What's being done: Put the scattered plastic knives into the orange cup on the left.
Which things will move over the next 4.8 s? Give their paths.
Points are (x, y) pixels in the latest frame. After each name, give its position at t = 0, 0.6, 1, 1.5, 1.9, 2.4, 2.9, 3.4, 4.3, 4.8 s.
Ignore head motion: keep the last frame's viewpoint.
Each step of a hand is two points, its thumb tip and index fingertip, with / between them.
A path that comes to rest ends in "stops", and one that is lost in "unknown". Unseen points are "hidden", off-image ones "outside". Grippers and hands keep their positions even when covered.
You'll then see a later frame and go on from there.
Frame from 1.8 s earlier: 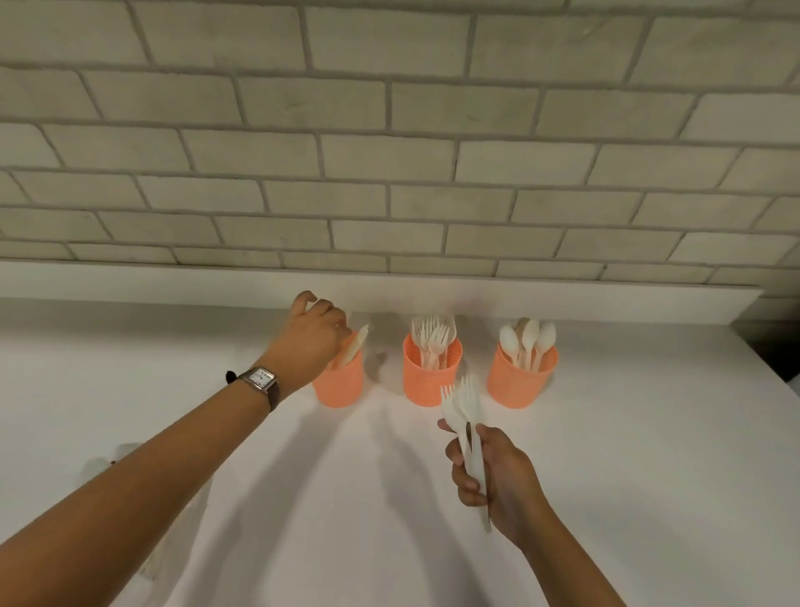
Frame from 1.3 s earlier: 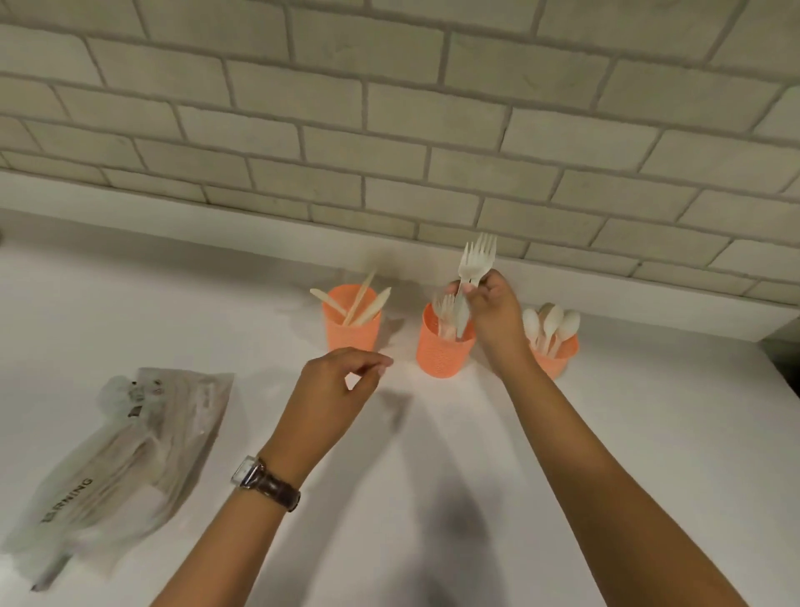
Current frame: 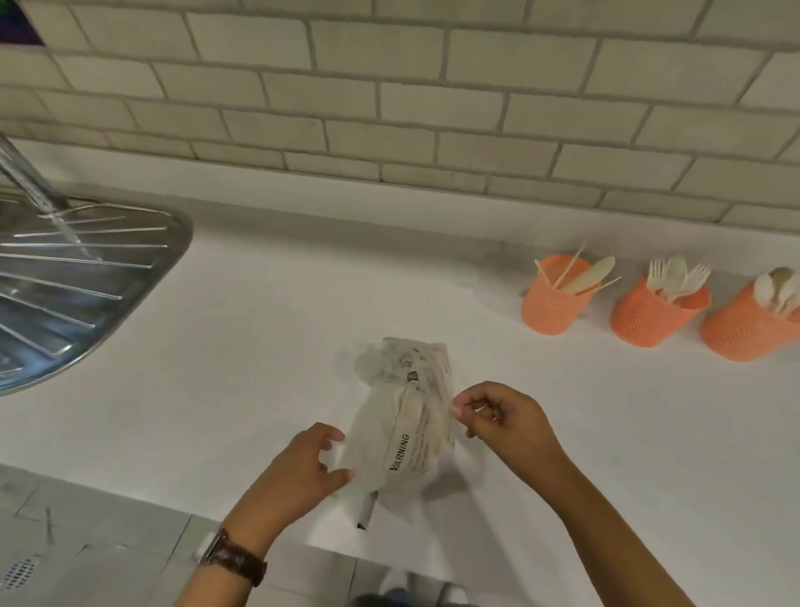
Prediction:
translucent zip bag: (400, 426) (389, 390) (397, 420) (385, 406) (384, 399) (380, 369) (385, 389) (400, 373) (405, 379) (400, 382)
left hand: (359, 468)/(349, 436) (337, 375)/(351, 387) (360, 411)/(366, 397) (336, 348)/(322, 299) (316, 331)/(290, 259) (261, 322)/(281, 298) (304, 311)/(291, 345) (321, 315)/(326, 239) (326, 335)/(334, 328) (294, 346)/(301, 349)
right hand: (452, 411)/(455, 410) (437, 348)/(425, 336) (375, 362)/(339, 361) (370, 318)/(360, 308) (367, 297)/(370, 296) (484, 234)/(477, 232) (474, 288)/(506, 273) (518, 296)/(518, 301) (514, 289)/(500, 289) (490, 316)/(483, 324)

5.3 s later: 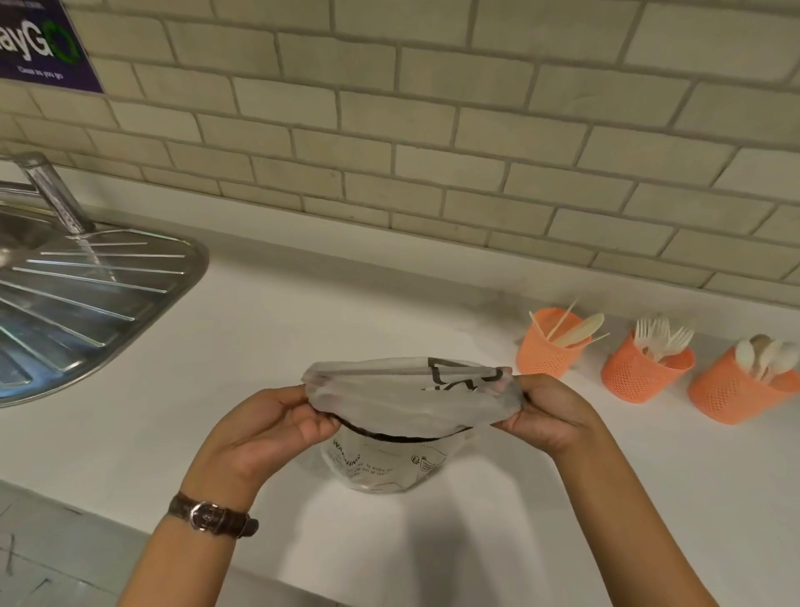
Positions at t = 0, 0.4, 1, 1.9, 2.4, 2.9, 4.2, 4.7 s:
translucent zip bag: (400, 423) (390, 417) (387, 414) (396, 428) (388, 435) (367, 435) (385, 438) (379, 454)
left hand: (327, 407)/(354, 374) (281, 340)/(307, 340) (287, 372)/(271, 355) (305, 406)/(319, 395) (319, 404)/(336, 399) (278, 426)/(285, 423) (325, 440)/(346, 400) (318, 416)/(331, 403)
right hand: (493, 402)/(483, 358) (488, 364)/(481, 358) (446, 365)/(469, 346) (479, 387)/(455, 387) (484, 392)/(481, 388) (478, 361)/(480, 360) (457, 419)/(454, 413) (437, 403)/(431, 411)

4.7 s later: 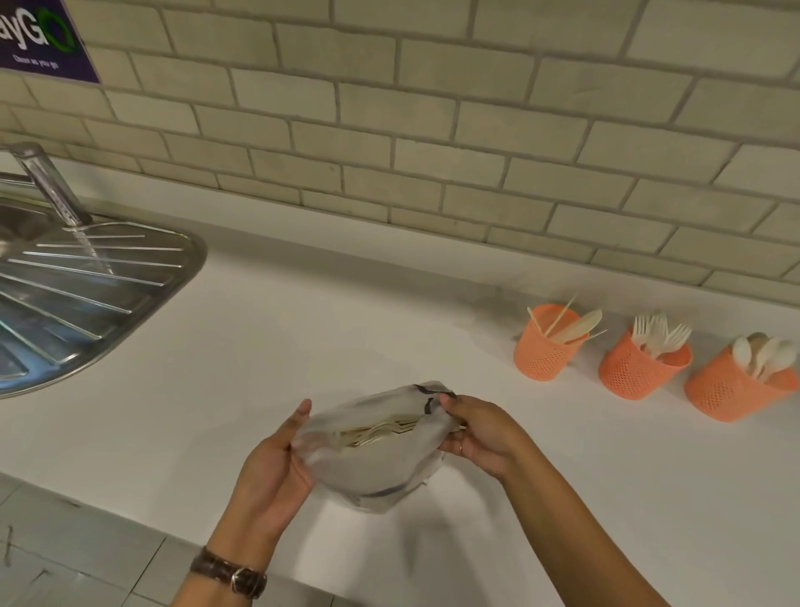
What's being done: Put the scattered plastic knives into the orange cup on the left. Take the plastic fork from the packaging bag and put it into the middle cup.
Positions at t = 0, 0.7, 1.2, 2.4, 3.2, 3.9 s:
translucent zip bag: (375, 448) (384, 437) (394, 419) (384, 426) (383, 429) (359, 413)
bunch of cutlery, mostly knives: hidden hidden hidden (408, 378) (453, 352) (716, 468)
left hand: (314, 410)/(327, 397) (297, 429)/(326, 439) (356, 467)/(343, 362) (349, 458)/(332, 364) (359, 424)/(351, 364) (714, 467)/(721, 461)
right hand: (434, 398)/(428, 405) (451, 428)/(463, 397) (462, 414)/(423, 358) (393, 400)/(400, 392) (419, 354)/(421, 347) (708, 414)/(681, 437)

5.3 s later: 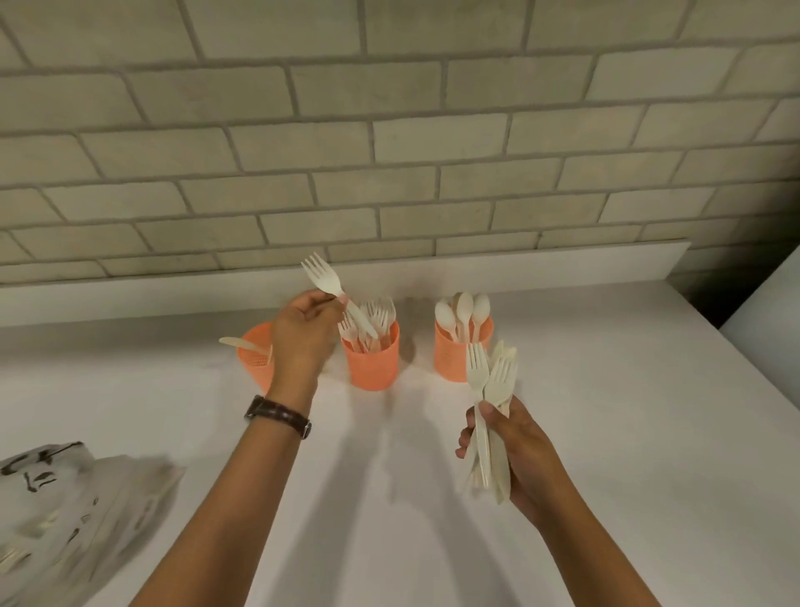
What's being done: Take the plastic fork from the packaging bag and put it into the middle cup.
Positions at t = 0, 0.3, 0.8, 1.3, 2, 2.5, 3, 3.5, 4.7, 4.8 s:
bunch of cutlery, mostly knives: (491, 419) (483, 414) (466, 418) (470, 422) (493, 407) (495, 407) (485, 418) (424, 391) (282, 293) (271, 298)
white plastic fork: (340, 295) (355, 330) hidden hidden hidden hidden hidden hidden hidden hidden
few white plastic forks: (485, 400) (473, 397) (442, 411) (445, 414) (375, 317) (360, 326) (366, 331) hidden hidden hidden
left hand: (342, 298)/(343, 294) (364, 332)/(348, 329) (448, 394)/(446, 412) (448, 416)/(447, 426) (374, 317)/(372, 307) (368, 338)/(357, 332) (370, 365)/(368, 355) (319, 404)/(320, 391) (78, 405)/(89, 390) (75, 403)/(87, 390)
right hand: (477, 404)/(470, 385) (468, 401)/(460, 386) (438, 399)/(436, 385) (432, 412)/(433, 381) (468, 396)/(472, 387) (472, 397)/(467, 393) (468, 395)/(448, 397) (426, 411)/(421, 384) (252, 281)/(259, 287) (235, 304)/(245, 302)

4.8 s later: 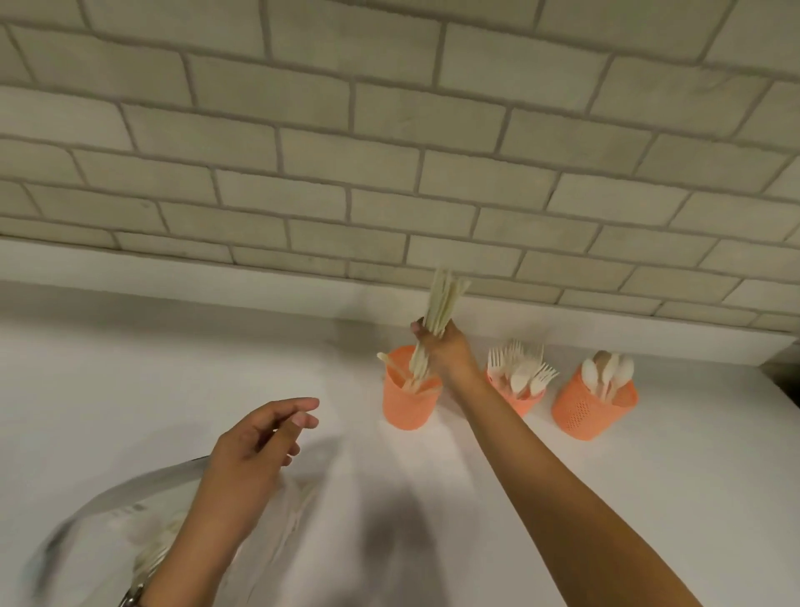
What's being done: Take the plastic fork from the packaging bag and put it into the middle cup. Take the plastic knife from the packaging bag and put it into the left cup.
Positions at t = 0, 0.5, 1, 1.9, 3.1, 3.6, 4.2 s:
translucent zip bag: (150, 532) (150, 532) (150, 532) (222, 537) (213, 503) stops
bunch of cutlery, mostly knives: (434, 325) (409, 370) stops
bunch of mixed plastic cutlery: hidden hidden hidden (186, 541) (349, 452) (611, 530) (760, 588)
white plastic fork: hidden hidden hidden hidden (337, 434) (589, 502) (730, 546)
left hand: (297, 414)/(316, 403) (295, 414)/(312, 399) (112, 530)/(107, 536) (39, 597)/(102, 489) (104, 531)/(86, 504) (567, 505)/(580, 511) (762, 553)/(729, 566)
right hand: (408, 327)/(415, 326) (422, 365)/(432, 336) (318, 474)/(301, 461) (213, 531)/(211, 517) (321, 451)/(326, 447) (594, 528)/(567, 522) (742, 575)/(670, 544)

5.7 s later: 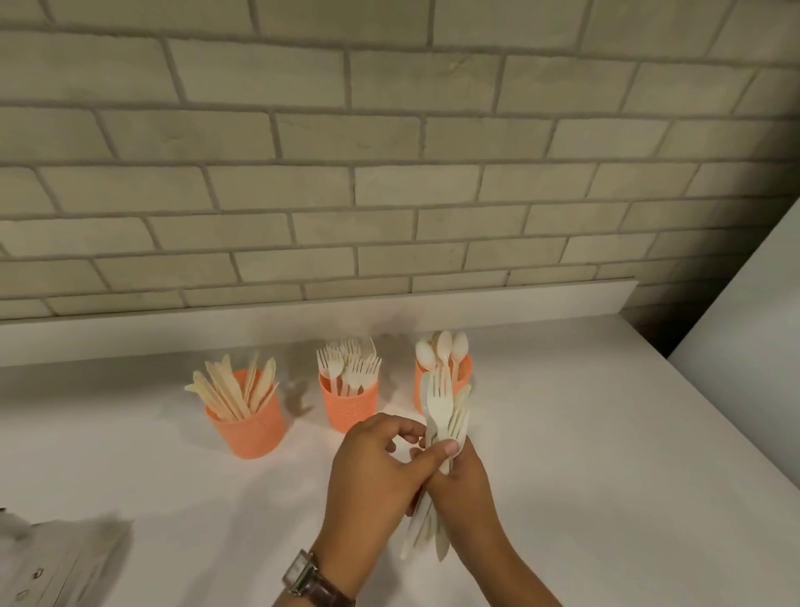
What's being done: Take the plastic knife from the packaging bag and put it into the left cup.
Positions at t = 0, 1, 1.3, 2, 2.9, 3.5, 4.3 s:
bunch of mixed plastic cutlery: (440, 469) (458, 456) (462, 457) (450, 457) (459, 450) (466, 459) (511, 472)
pair of white plastic forks: (440, 432) (329, 344) (337, 358) hidden hidden hidden hidden
white plastic fork: hidden (457, 452) (464, 445) (446, 444) (328, 358) (333, 368) hidden
white plastic spoon: hidden (457, 411) (456, 408) (436, 400) (448, 410) (449, 414) (425, 317)
left hand: (454, 441)/(434, 436) (339, 350)/(335, 343) (344, 367)/(336, 362) (440, 445)/(442, 449) (330, 362)/(328, 359) (348, 375)/(324, 349) (428, 317)/(425, 312)
right hand: (411, 452)/(414, 436) (451, 416)/(440, 431) (452, 418)/(442, 431) (433, 418)/(422, 424) (434, 428)/(433, 423) (441, 429)/(429, 426) (488, 442)/(467, 434)

